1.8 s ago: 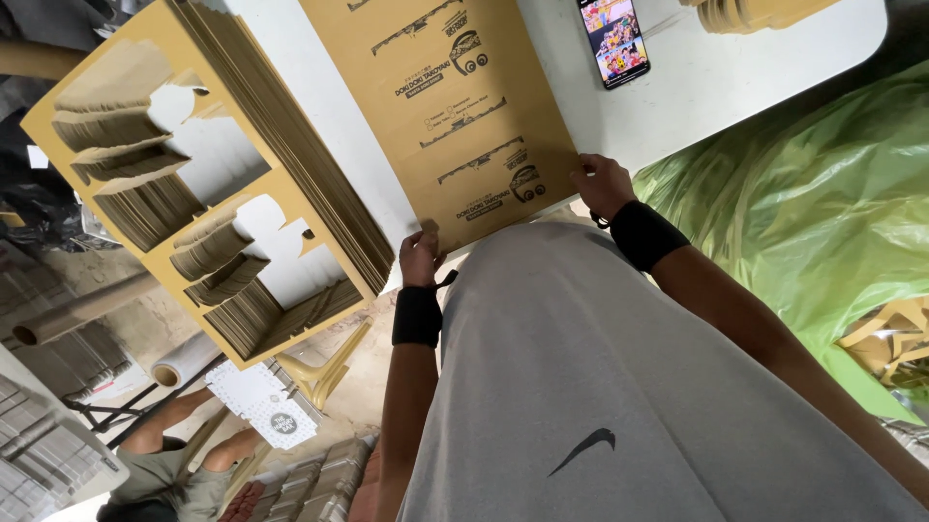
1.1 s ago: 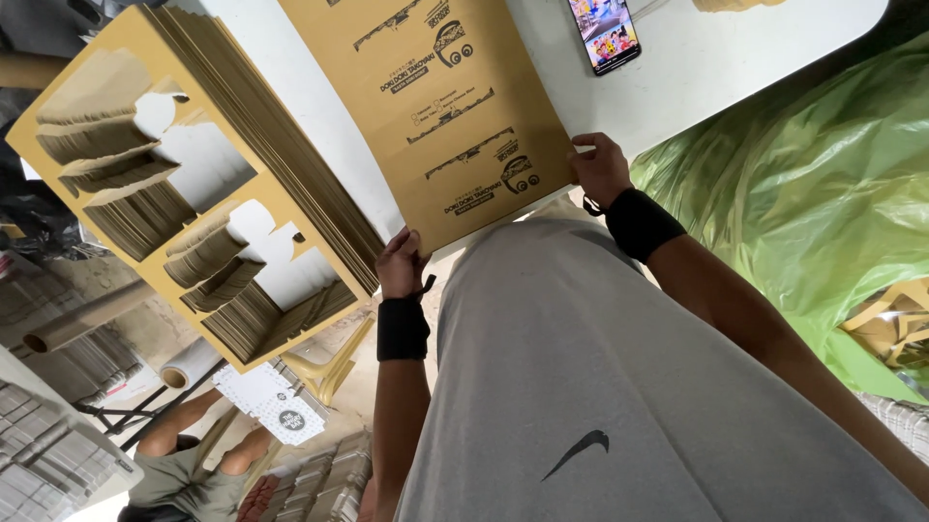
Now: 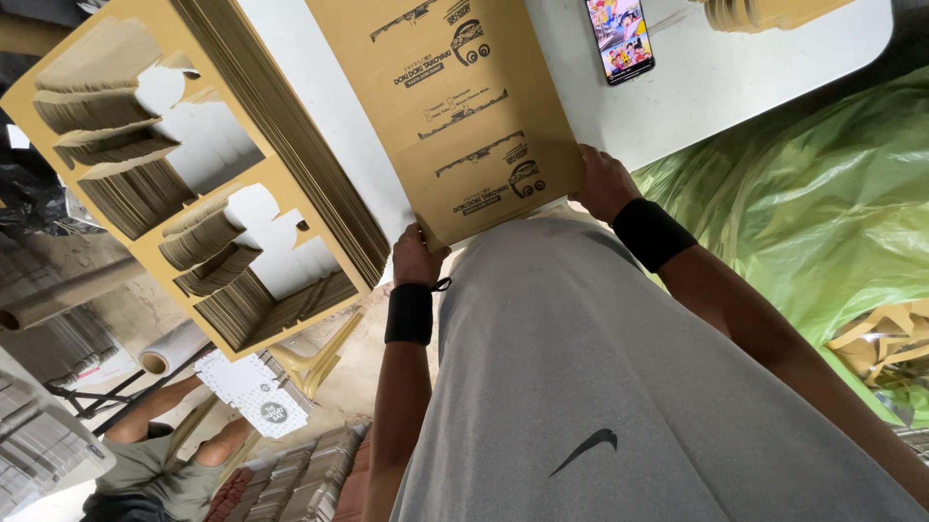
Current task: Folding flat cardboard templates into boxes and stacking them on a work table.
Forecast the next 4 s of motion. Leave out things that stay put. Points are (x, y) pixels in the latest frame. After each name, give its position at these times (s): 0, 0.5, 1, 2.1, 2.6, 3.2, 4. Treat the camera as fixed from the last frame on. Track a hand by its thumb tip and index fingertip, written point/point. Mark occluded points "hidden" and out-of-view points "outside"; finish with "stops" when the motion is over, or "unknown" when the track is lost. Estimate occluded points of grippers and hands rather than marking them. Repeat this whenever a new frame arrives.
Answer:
bunch of printed brown cardboard sheets: (446, 80) (445, 80) (443, 80) (443, 78) (443, 77) (444, 75) (441, 60)
left hand: (449, 251)/(421, 227) (450, 250)/(422, 226) (452, 249)/(428, 228) (443, 231)/(433, 213) (451, 239)/(434, 212) (455, 251)/(425, 208) (392, 167)/(350, 159)
right hand: (569, 192)/(580, 146) (567, 196)/(579, 147) (566, 196)/(577, 144) (569, 179)/(564, 158) (570, 185)/(564, 157) (583, 194)/(568, 149) (549, 60)/(561, 61)

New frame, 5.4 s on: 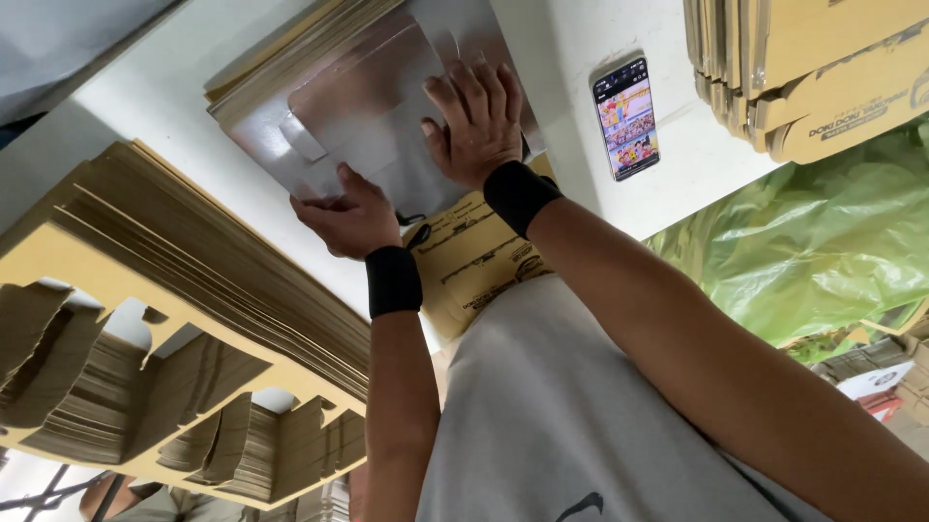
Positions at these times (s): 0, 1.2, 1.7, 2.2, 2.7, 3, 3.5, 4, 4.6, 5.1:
bunch of printed brown cardboard sheets: (414, 142) (406, 140) (402, 148) (410, 165) (449, 226) (451, 222) (436, 188) (448, 210) (446, 190) (441, 200)
left hand: (342, 172)/(292, 197) (347, 166)/(305, 193) (351, 170)/(308, 193) (316, 189)/(311, 191) (351, 374)/(383, 317) (459, 348)/(414, 324) (451, 314)/(432, 300) (447, 332)/(438, 326) (456, 328)/(439, 326) (457, 336)/(444, 332)
right hand: (424, 121)/(433, 81) (393, 165)/(377, 123) (409, 159)/(383, 127) (459, 139)/(446, 129) (658, 216)/(603, 225) (579, 274)/(588, 235) (587, 204)/(586, 197) (459, 345)/(489, 345) (489, 322)/(492, 310) (461, 330)/(481, 337)

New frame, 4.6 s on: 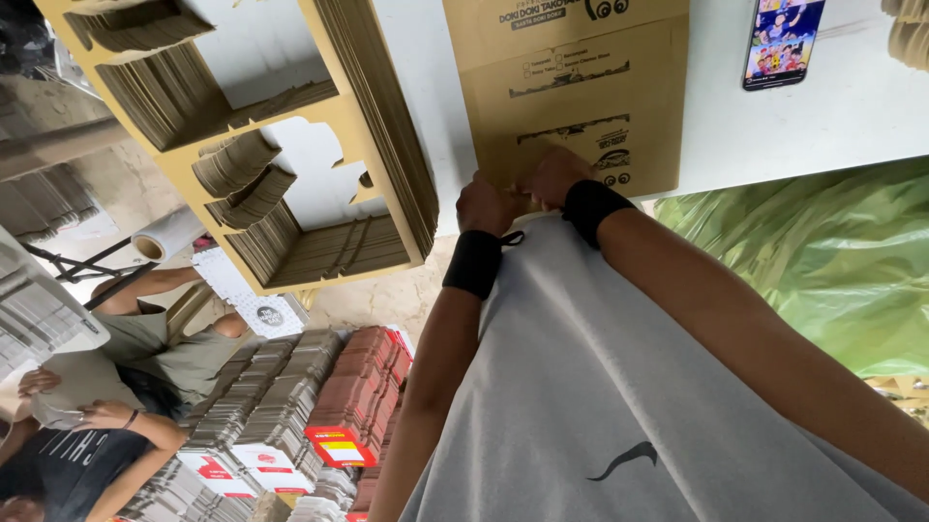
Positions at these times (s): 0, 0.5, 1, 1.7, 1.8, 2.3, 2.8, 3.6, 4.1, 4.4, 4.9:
left hand: (513, 187)/(494, 187) (510, 197)/(497, 196) (517, 190)/(492, 188) (488, 131)/(466, 127) (487, 134)/(469, 130) (486, 113)/(466, 124) (485, 113)/(471, 119) (481, 107)/(463, 119) (480, 107)/(466, 116) (480, 105)/(467, 115) (485, 119)/(471, 121)
right hand: (542, 214)/(549, 206) (515, 197)/(532, 210) (521, 197)/(532, 209) (548, 159)/(554, 180) (561, 151)/(564, 171) (514, 138)/(527, 159) (501, 123)/(516, 143) (489, 116)/(514, 146) (508, 111)/(512, 131) (498, 114)/(520, 133) (501, 117)/(521, 139)

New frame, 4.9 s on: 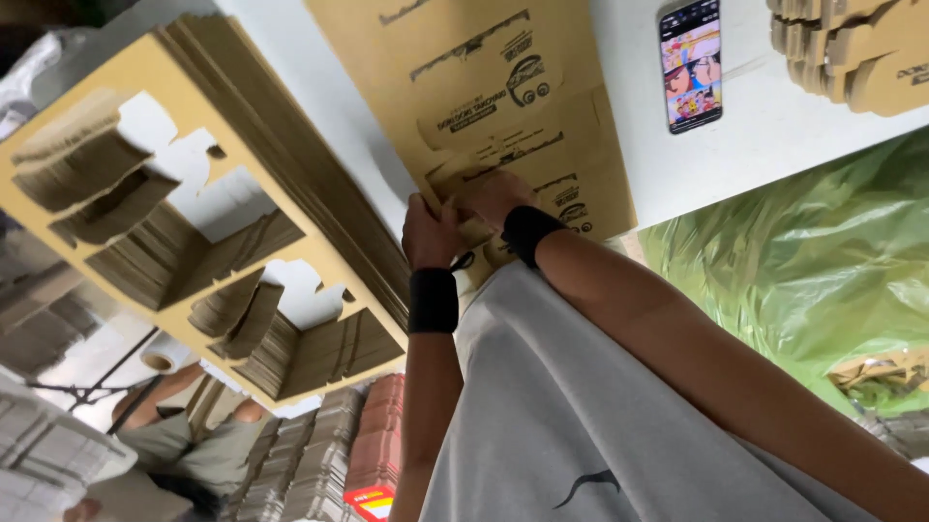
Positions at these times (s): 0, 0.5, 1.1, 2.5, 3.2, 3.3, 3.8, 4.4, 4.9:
left hand: (446, 206)/(434, 209) (471, 235)/(447, 228) (460, 231)/(446, 220) (464, 230)/(452, 232) (474, 239)/(449, 237) (481, 247)/(453, 242) (491, 253)/(449, 251) (506, 240)/(439, 224) (571, 159)/(513, 102)
right hand: (461, 197)/(483, 214) (673, 139)/(691, 110) (483, 239)/(490, 244) (499, 243)/(507, 251) (482, 229)/(493, 237) (476, 241)/(489, 246) (697, 122)/(720, 72) (602, 188)/(588, 178) (594, 199)/(596, 201)

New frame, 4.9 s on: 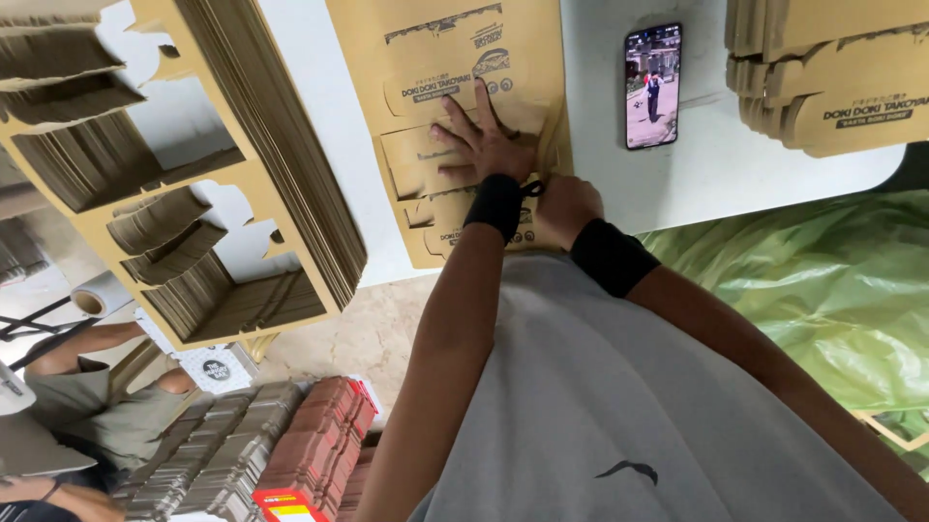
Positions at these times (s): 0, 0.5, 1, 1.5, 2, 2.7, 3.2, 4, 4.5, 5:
left hand: (524, 150)/(475, 81) (559, 185)/(491, 116) (556, 185)/(492, 116) (544, 206)/(497, 122) (498, 213)/(512, 130) (503, 205)/(508, 130) (522, 216)/(512, 130) (535, 213)/(509, 131) (539, 221)/(508, 134) (524, 222)/(505, 135)
right hand: (545, 200)/(549, 205) (586, 184)/(583, 176) (573, 182)/(576, 181) (557, 207)/(565, 228) (588, 213)/(561, 220) (580, 214)/(563, 224) (537, 206)/(548, 224) (542, 188)/(547, 199) (547, 198)/(539, 214) (539, 184)/(564, 194)

